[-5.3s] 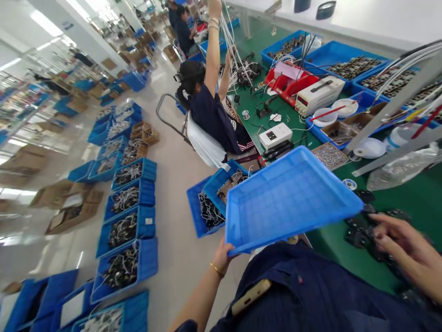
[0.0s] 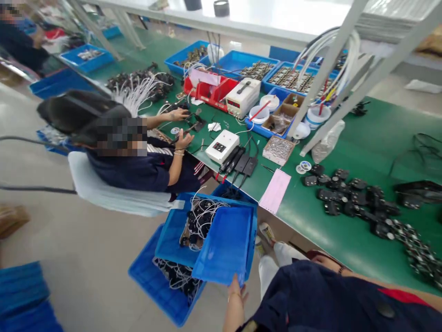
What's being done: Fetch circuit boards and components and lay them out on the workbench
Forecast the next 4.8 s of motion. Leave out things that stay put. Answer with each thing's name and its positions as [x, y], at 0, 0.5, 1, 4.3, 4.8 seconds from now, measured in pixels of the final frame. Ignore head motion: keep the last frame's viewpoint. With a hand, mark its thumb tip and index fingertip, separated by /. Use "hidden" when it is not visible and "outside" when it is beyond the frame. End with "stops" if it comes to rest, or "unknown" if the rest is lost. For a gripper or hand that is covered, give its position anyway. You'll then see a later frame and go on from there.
shallow blue plastic tray: [224, 244] [263, 220] stops
right hand: [316, 262]/[314, 268] [386, 324]/[381, 321] outside unknown

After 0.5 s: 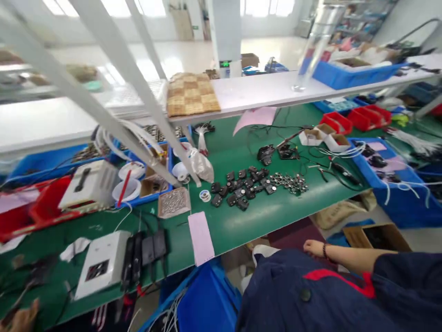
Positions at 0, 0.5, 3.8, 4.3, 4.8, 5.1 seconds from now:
right hand: [306, 249]/[304, 252] [337, 255]/[332, 254] unknown

